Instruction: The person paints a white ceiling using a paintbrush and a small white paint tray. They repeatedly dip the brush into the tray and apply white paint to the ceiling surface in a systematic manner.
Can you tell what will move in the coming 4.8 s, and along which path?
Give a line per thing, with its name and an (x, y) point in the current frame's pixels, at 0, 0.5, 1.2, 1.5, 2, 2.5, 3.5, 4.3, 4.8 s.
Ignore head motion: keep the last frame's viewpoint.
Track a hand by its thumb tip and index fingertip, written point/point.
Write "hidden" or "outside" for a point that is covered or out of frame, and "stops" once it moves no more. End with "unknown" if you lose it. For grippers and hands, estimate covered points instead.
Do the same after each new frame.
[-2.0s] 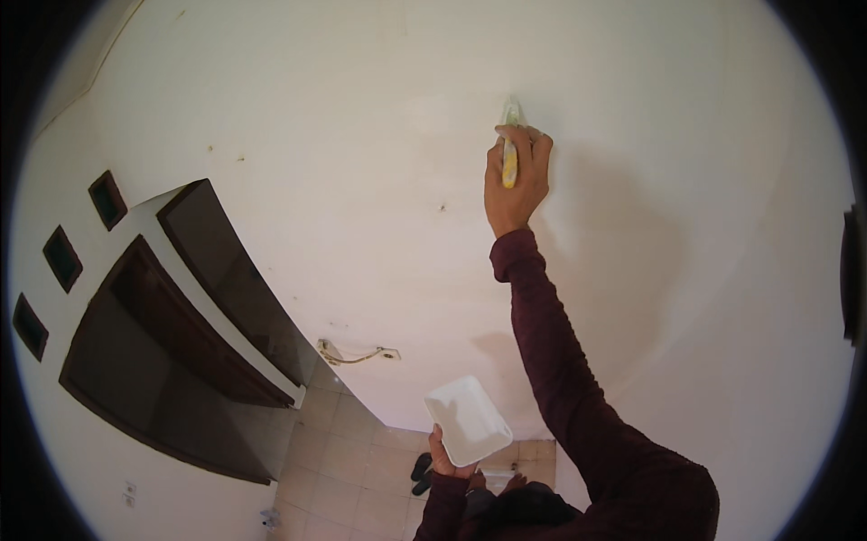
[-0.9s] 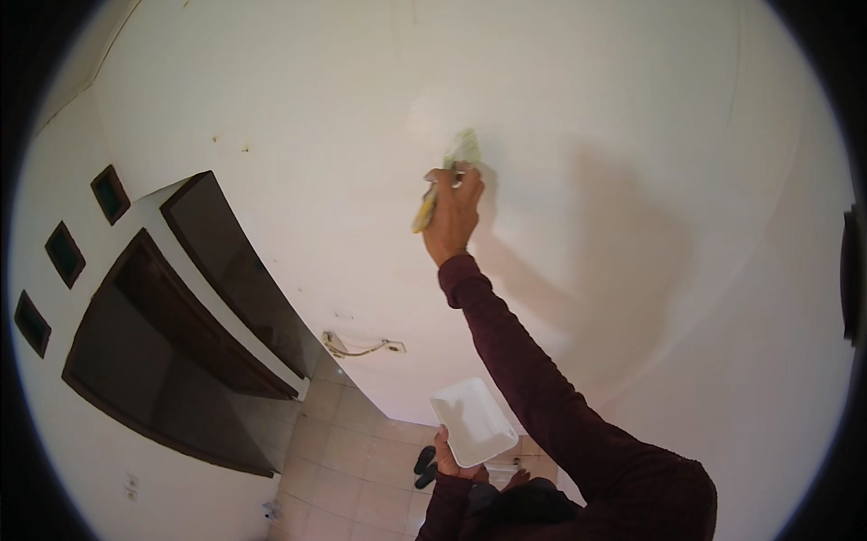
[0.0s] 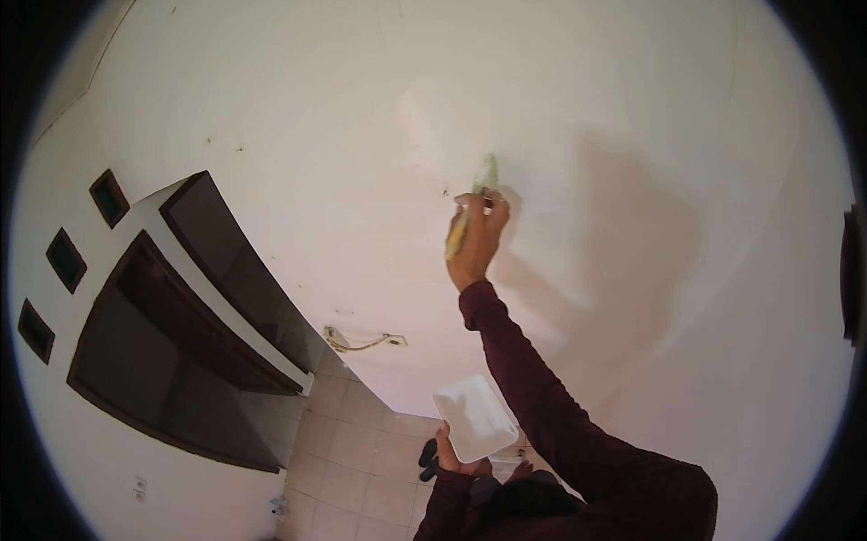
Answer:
yellow-handled paintbrush: (471, 206) (469, 174) (520, 140) (568, 136) (474, 146) (588, 131) (664, 163) (588, 371) (623, 350)
small white paint tray: (475, 418) (471, 423) (483, 427) (480, 428) (482, 428) (478, 430) (491, 429) (567, 401) (580, 391)
left hand: (443, 422)/(461, 402) (438, 425)/(459, 403) (450, 426)/(472, 406) (448, 428)/(470, 408) (449, 426)/(469, 406) (445, 429)/(466, 409) (458, 426)/(481, 407) (537, 389)/(560, 376) (552, 374)/(576, 361)
right hand: (464, 213)/(461, 198) (458, 185)/(458, 171) (515, 161)/(512, 133) (559, 139)/(564, 126) (470, 163)/(463, 140) (571, 132)/(577, 117) (651, 158)/(656, 149) (585, 380)/(589, 372) (616, 357)/(612, 352)

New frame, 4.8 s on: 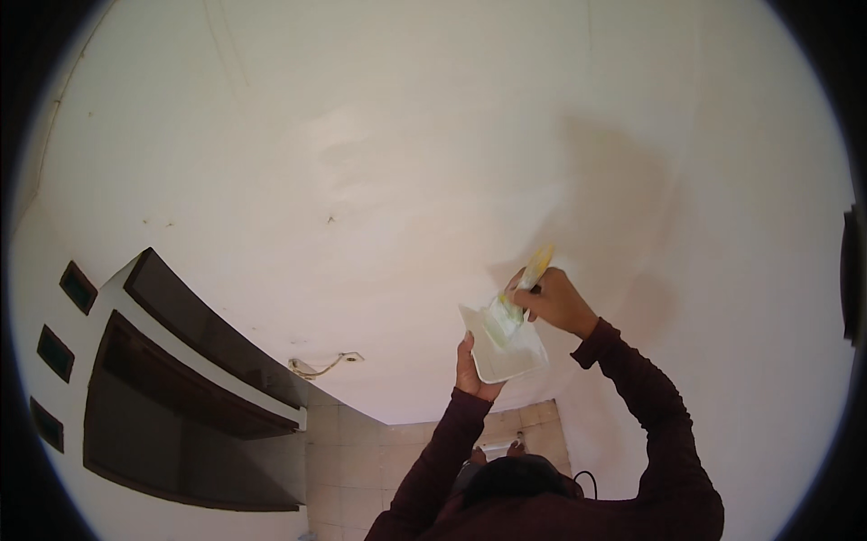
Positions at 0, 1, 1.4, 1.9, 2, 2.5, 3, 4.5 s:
yellow-handled paintbrush: (522, 289) (571, 101) (563, 97) (524, 100) (515, 97) (614, 98) (471, 101) (570, 106)
small white paint tray: (503, 341) (442, 311) (442, 339) (438, 346) (438, 347) (434, 352) (440, 352) (442, 361)
left hand: (466, 332)/(493, 316) (397, 309)/(425, 286) (403, 340)/(427, 319) (400, 347)/(422, 328) (399, 348)/(422, 329) (398, 353)/(420, 332) (405, 352)/(425, 333) (409, 359)/(431, 339)
right hand: (514, 297)/(514, 295) (568, 98)/(567, 90) (552, 93)/(558, 84) (508, 96)/(512, 86) (506, 96)/(510, 88) (607, 93)/(611, 87) (470, 112)/(464, 92) (561, 104)/(563, 98)

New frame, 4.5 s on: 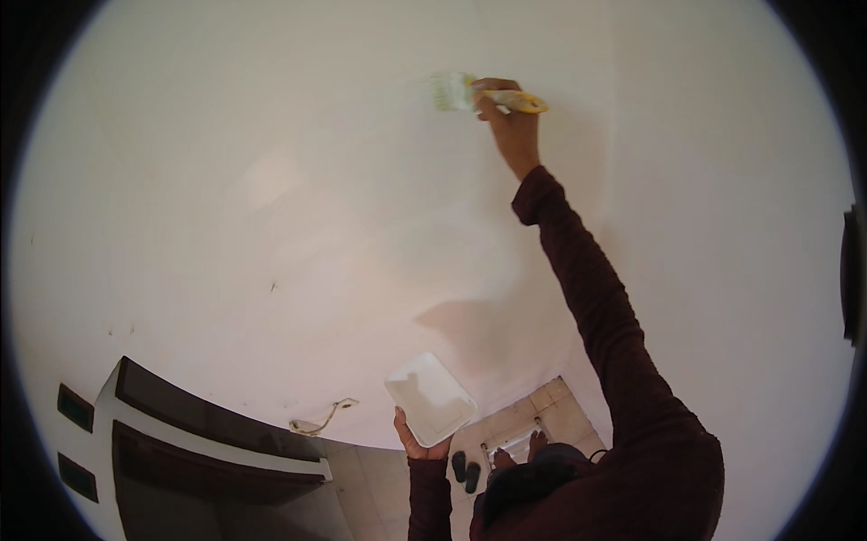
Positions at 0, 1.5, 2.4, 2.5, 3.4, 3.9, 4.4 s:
yellow-handled paintbrush: (489, 96) (408, 131) (399, 153) (361, 176) (384, 177) (452, 114) (358, 150)
right hand: (478, 97)/(479, 89) (401, 143)/(393, 126) (398, 164)/(386, 149) (363, 190)/(348, 175) (389, 191)/(369, 177) (441, 115)/(445, 108) (357, 171)/(343, 151)

